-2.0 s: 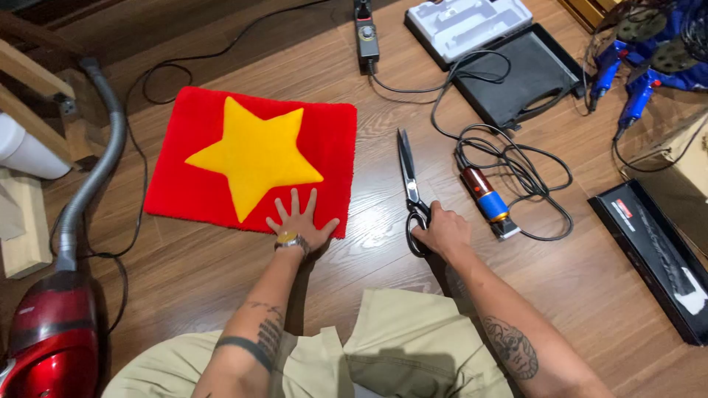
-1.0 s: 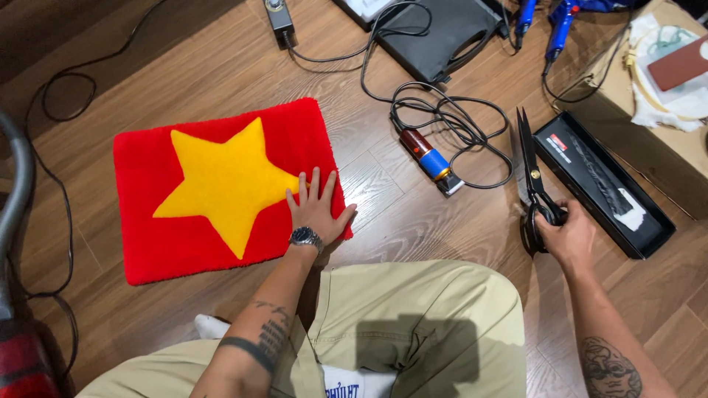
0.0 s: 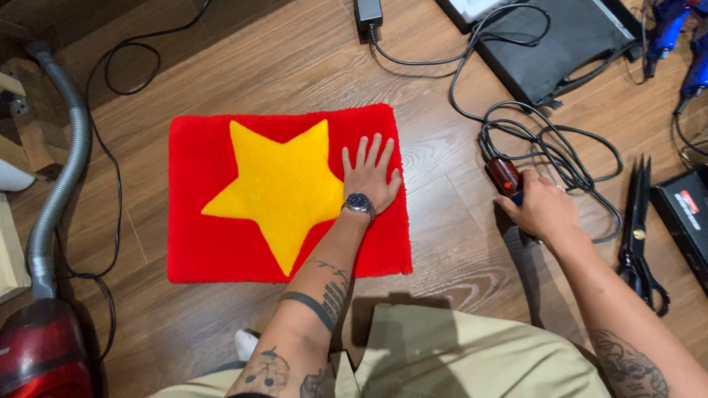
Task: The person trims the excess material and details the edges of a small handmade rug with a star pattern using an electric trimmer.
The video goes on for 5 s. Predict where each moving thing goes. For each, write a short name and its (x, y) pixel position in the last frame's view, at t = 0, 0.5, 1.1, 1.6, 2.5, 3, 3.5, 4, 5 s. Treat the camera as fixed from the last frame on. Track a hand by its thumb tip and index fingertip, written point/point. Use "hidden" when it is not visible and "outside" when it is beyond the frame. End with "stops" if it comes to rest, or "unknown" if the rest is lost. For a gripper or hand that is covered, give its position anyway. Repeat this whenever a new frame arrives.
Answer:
red rug with yellow star: (288, 193) (274, 197) (269, 199) (265, 198) (271, 194) stops
red and blue electric trimmer: (513, 188) (475, 161) (437, 103) (421, 88) (416, 73) (409, 72) (403, 71) stops
left hand: (395, 167)/(389, 138) (384, 149)/(376, 120) (377, 162)/(375, 130) (373, 155)/(372, 126) (378, 141)/(374, 114) stops
right hand: (498, 199)/(524, 180) (463, 143)/(461, 155) (447, 69)/(432, 89) (409, 76)/(415, 76) (413, 60)/(411, 60) (404, 61)/(405, 65) (399, 62)/(399, 65) stops

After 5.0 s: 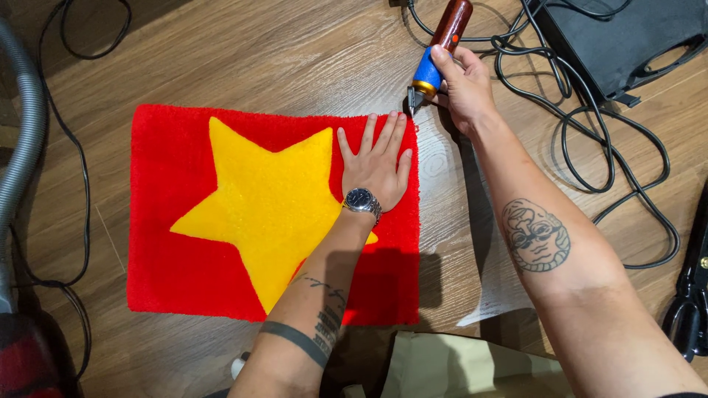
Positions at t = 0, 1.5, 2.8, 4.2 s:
red and blue electric trimmer: (437, 57) (439, 73) (447, 74) (449, 79)
right hand: (438, 48)/(436, 52) (442, 64)/(435, 69) (450, 64)/(445, 74) (452, 70)/(448, 78)

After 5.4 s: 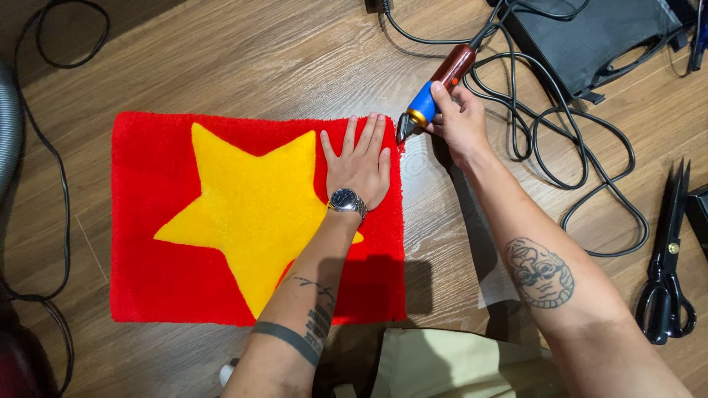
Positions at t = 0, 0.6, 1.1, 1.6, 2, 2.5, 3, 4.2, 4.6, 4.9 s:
red and blue electric trimmer: (434, 93) (432, 101) (431, 117) (437, 93) (433, 98) (433, 113) (433, 124) (434, 145) (437, 127) (433, 133)
right hand: (435, 85)/(431, 93) (432, 94)/(431, 97) (431, 113)/(430, 117) (441, 83)/(437, 92) (435, 90)/(432, 96) (432, 108)/(431, 109) (435, 119)/(434, 124) (434, 141)/(432, 142) (440, 121)/(438, 124) (435, 127)/(434, 127)

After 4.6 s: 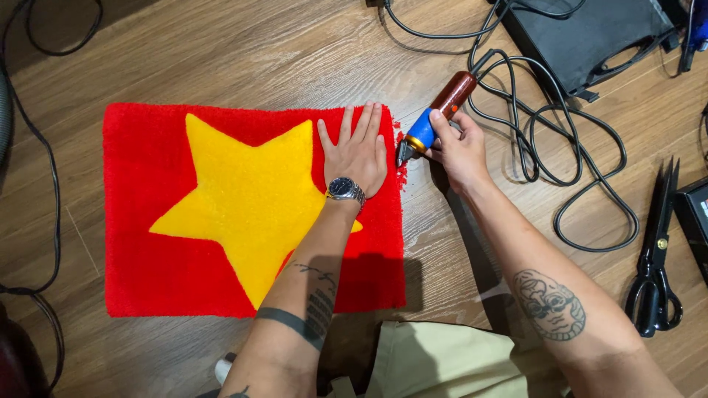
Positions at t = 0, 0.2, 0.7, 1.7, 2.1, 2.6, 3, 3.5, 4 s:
red and blue electric trimmer: (434, 118) (430, 124) (428, 140) (436, 136) (430, 144) (436, 143) (432, 144) (432, 158) (436, 154)
right hand: (438, 112)/(435, 115) (432, 118)/(431, 119) (428, 137)/(427, 135) (438, 131)/(435, 133) (430, 142)/(430, 139) (436, 140)/(435, 139) (434, 140)/(433, 139) (433, 156)/(432, 154) (437, 152)/(437, 149)

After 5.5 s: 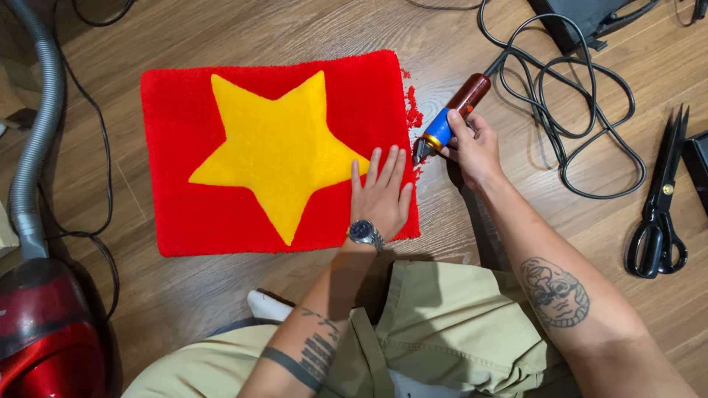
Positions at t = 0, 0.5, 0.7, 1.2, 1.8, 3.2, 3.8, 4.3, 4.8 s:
red and blue electric trimmer: (449, 118) (441, 126) (440, 132) (444, 125) (442, 141) (445, 142) (445, 158) (447, 155) (446, 168)
right hand: (455, 113)/(452, 115) (441, 123)/(442, 121) (440, 128)/(441, 127) (444, 123)/(444, 122) (442, 138)/(442, 138) (447, 137)/(447, 138) (444, 155)/(444, 154) (448, 151)/(449, 150) (447, 163)/(448, 163)

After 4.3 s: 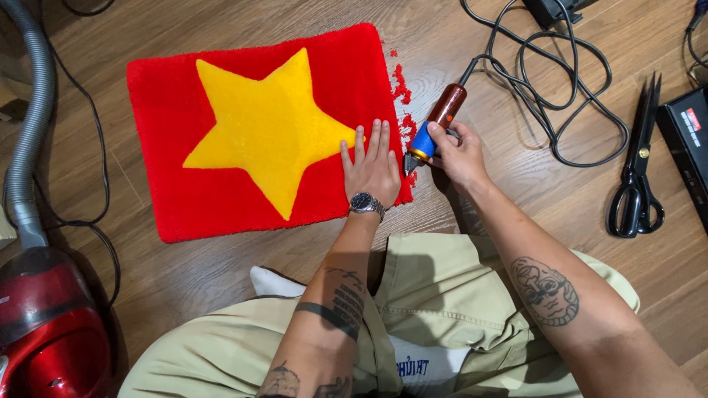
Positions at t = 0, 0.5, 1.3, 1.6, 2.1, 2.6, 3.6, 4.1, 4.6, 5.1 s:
red and blue electric trimmer: (433, 129) (432, 142) (433, 145) (439, 134) (435, 144) (445, 140) (438, 141) (442, 112) (430, 107) (434, 114)
right hand: (433, 124)/(434, 125) (433, 136)/(433, 137) (433, 140)/(433, 141) (439, 131)/(439, 132) (436, 139)/(436, 142) (447, 137)/(445, 139) (438, 137)/(439, 138) (446, 105)/(443, 109) (429, 101)/(431, 102) (434, 108)/(435, 109)

